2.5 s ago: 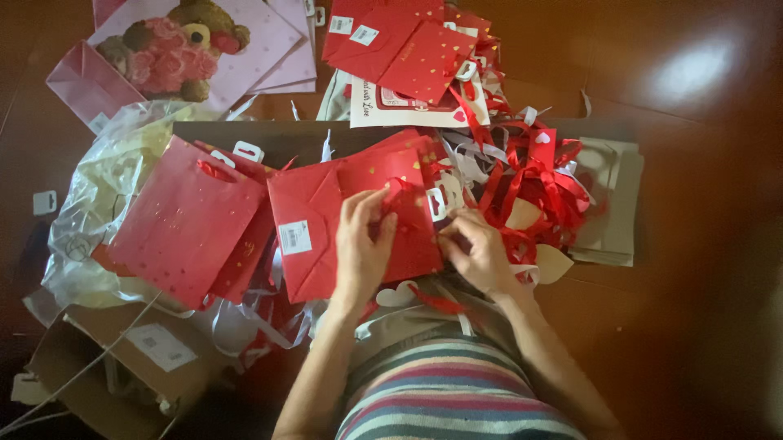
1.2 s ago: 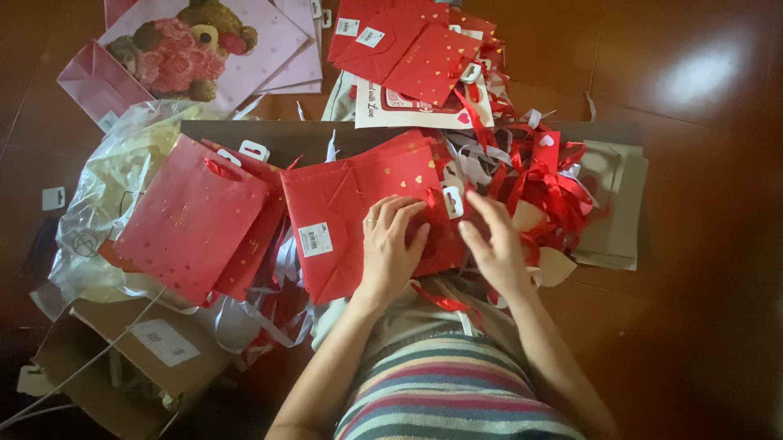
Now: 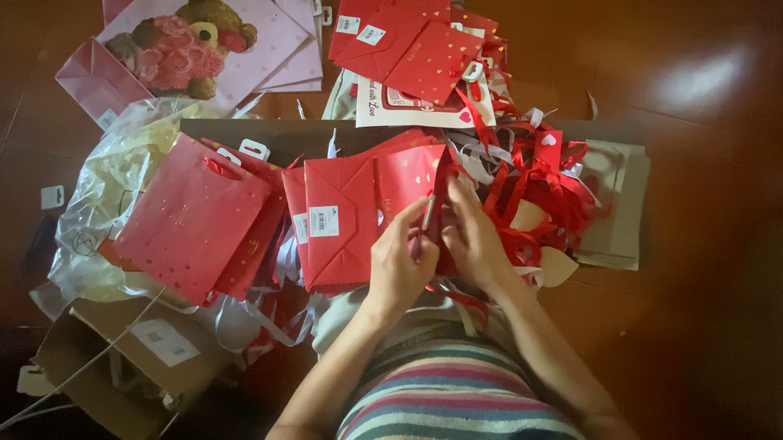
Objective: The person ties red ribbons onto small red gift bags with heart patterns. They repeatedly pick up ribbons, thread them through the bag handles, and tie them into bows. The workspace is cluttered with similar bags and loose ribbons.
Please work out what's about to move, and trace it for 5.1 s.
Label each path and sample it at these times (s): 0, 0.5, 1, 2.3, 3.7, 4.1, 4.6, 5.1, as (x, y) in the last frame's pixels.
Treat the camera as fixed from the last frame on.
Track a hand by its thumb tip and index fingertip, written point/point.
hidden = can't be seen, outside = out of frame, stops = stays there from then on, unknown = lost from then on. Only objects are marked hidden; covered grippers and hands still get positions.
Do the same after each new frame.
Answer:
small red gift bag with gold hearts: (373, 218) (385, 209) (441, 82) (410, 52) stops
red ribbon with heart tag: hidden hidden hidden (456, 226) (435, 226) (379, 195) (419, 204) (436, 204)
left hand: (424, 236)/(422, 200) (461, 253)/(446, 209) (436, 231)/(434, 201) (433, 212)/(433, 202) (413, 179)/(414, 169) (458, 239)/(462, 205) (391, 210)/(408, 193) (424, 216)/(420, 210)
right hand: (449, 226)/(452, 175) (469, 205)/(456, 211) (511, 86)/(501, 87) (473, 234)/(469, 221) (472, 227)/(462, 217) (473, 225)/(466, 214) (477, 217)/(467, 206) (453, 201)/(449, 172)

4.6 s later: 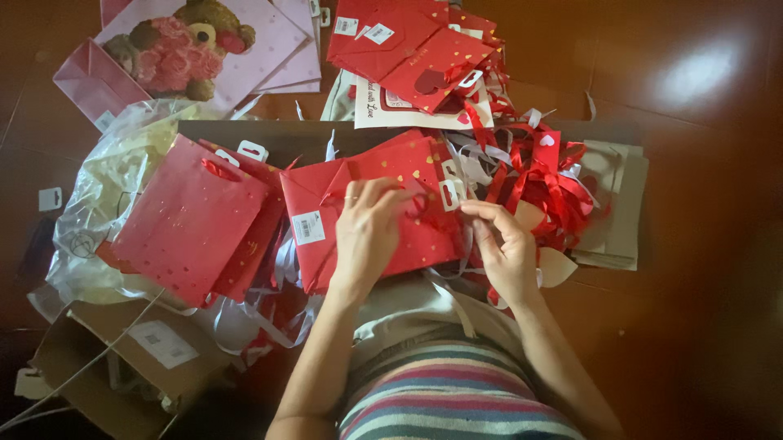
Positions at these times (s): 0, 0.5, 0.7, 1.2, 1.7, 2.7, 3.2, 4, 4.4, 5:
red ribbon with heart tag: (418, 205) (435, 205) (436, 196) (438, 211) (430, 190) (424, 187) (398, 179) (415, 200) (411, 208) (407, 205)
left hand: (390, 212)/(408, 195) (424, 218)/(419, 212) (422, 213)/(417, 213) (429, 215)/(424, 204) (416, 173)/(407, 162) (429, 215)/(436, 164) (406, 182)/(414, 163) (410, 180)/(420, 195) (402, 183)/(410, 202) (403, 184)/(409, 200)
right hand: (477, 219)/(466, 208) (453, 203)/(449, 174) (450, 207)/(453, 176) (458, 216)/(455, 208) (461, 225)/(459, 217) (457, 226)/(458, 221) (446, 236)/(445, 232) (454, 209)/(449, 184) (439, 195)/(434, 171) (430, 187)/(420, 175)

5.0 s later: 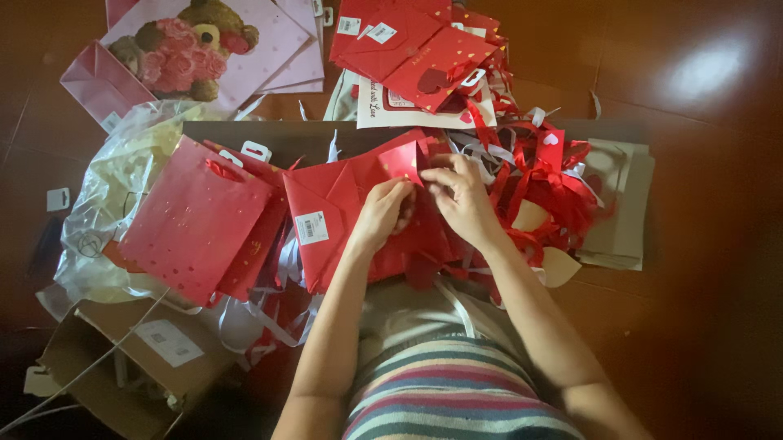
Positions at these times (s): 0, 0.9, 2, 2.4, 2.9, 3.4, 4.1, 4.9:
red ribbon with heart tag: (410, 205) (420, 197) (427, 192) (434, 205) (423, 188) (432, 195) (419, 192) (416, 193)
left hand: (405, 184)/(412, 200) (416, 186)/(423, 191) (444, 233)/(453, 209) (417, 210)/(417, 203) (449, 229)/(455, 205) (419, 204)/(417, 196) (423, 223)/(417, 222) (421, 226)/(416, 226)
right hand: (432, 187)/(422, 175) (455, 190)/(463, 193) (451, 234)/(442, 223) (479, 215)/(473, 202) (460, 224)/(458, 212) (470, 217)/(466, 208) (453, 227)/(448, 212) (456, 230)/(450, 218)

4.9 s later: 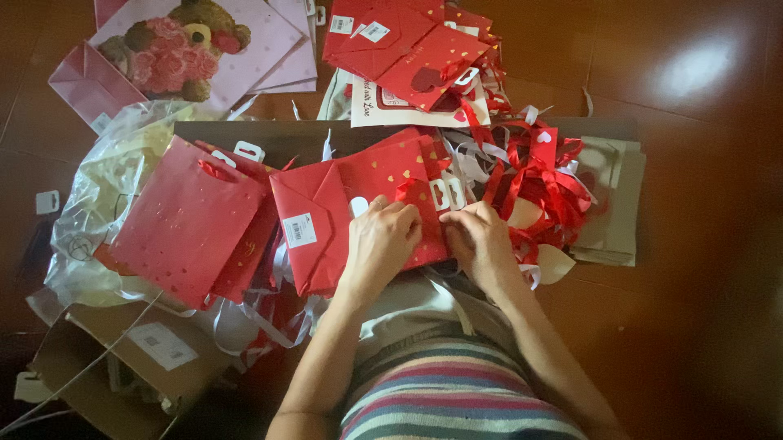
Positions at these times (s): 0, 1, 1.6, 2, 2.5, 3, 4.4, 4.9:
small red gift bag with gold hearts: (360, 218) (350, 219) (379, 208) (396, 204) (404, 201) (408, 202) (401, 204) (426, 62)
red ribbon with heart tag: (411, 192) (396, 196) (478, 200) (484, 207) (494, 207) (499, 207) (469, 186) (502, 67)
left hand: (416, 224)/(412, 225) (407, 228)/(404, 220) (388, 193)/(393, 172) (401, 192)/(400, 175) (386, 183)/(390, 167) (448, 211)/(432, 181) (451, 218)/(442, 211) (434, 201)/(431, 195)
right hand: (451, 229)/(445, 217) (430, 231)/(423, 218) (496, 202)/(494, 210) (529, 200)/(523, 197) (544, 199)/(538, 200) (557, 196)/(547, 196) (480, 202)/(478, 206) (514, 90)/(508, 94)

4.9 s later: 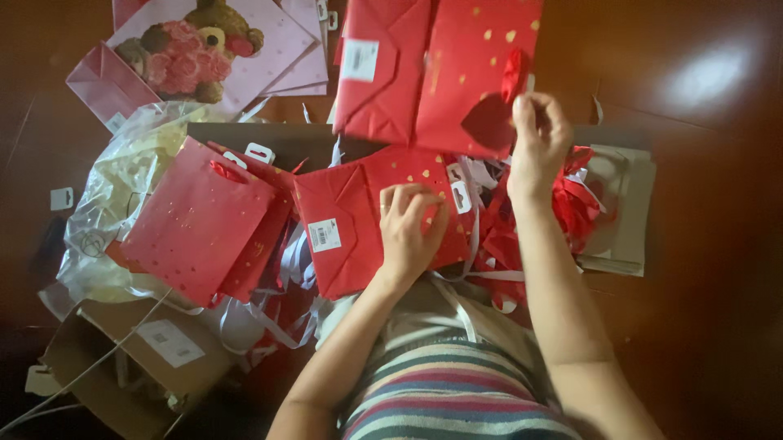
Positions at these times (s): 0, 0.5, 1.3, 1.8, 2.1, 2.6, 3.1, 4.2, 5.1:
small red gift bag with gold hearts: (437, 70) (422, 72) (419, 62) stops
red ribbon with heart tag: (513, 76) (471, 92) (467, 81) stops
white ribbon: hidden (474, 217) (478, 224) (452, 212) (449, 230) (445, 230) (438, 217) (439, 222) (446, 222)
left hand: (442, 207)/(439, 201) (466, 225)/(443, 180) (426, 213)/(424, 183) (416, 210)/(413, 169) (416, 207)/(413, 167) (415, 205)/(413, 173) (416, 205)/(414, 172) (422, 213)/(423, 189) (447, 217)/(425, 171)
right hand: (524, 99)/(518, 103) (512, 117)/(510, 111) (479, 194)/(494, 191) (467, 230)/(462, 221) (461, 184)/(464, 179) (440, 184)/(445, 176) (445, 177)/(452, 172) (443, 186)/(443, 179) (447, 184)/(443, 175)

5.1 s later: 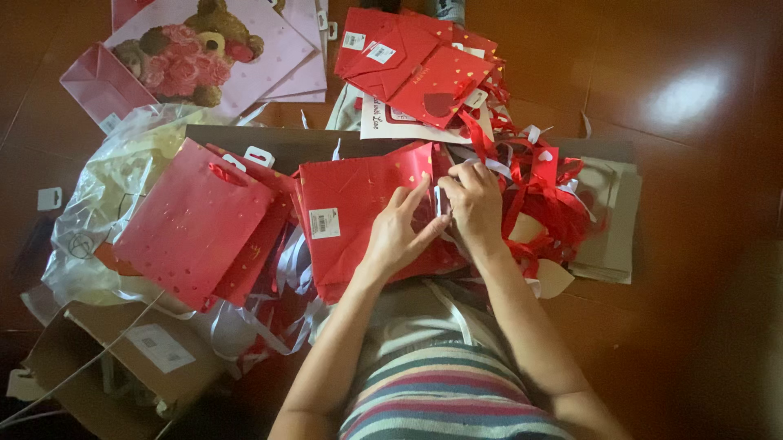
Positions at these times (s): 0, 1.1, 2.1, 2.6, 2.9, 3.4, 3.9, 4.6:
white ribbon: (445, 226) (432, 183) (431, 199) (438, 204) (445, 203) (449, 212) (450, 216) (447, 208)
left hand: (446, 221)/(425, 176) (421, 184)/(420, 177) (431, 227)/(429, 229) (421, 215)/(417, 214) (431, 236)/(429, 232) (441, 264)/(448, 253) (463, 285)/(464, 277) (457, 273)/(456, 263)
right hand: (446, 190)/(442, 181) (444, 188)/(440, 182) (461, 188)/(465, 166) (441, 235)/(444, 205) (454, 215)/(447, 201) (466, 224)/(467, 207) (467, 221)/(456, 215) (459, 240)/(451, 238)

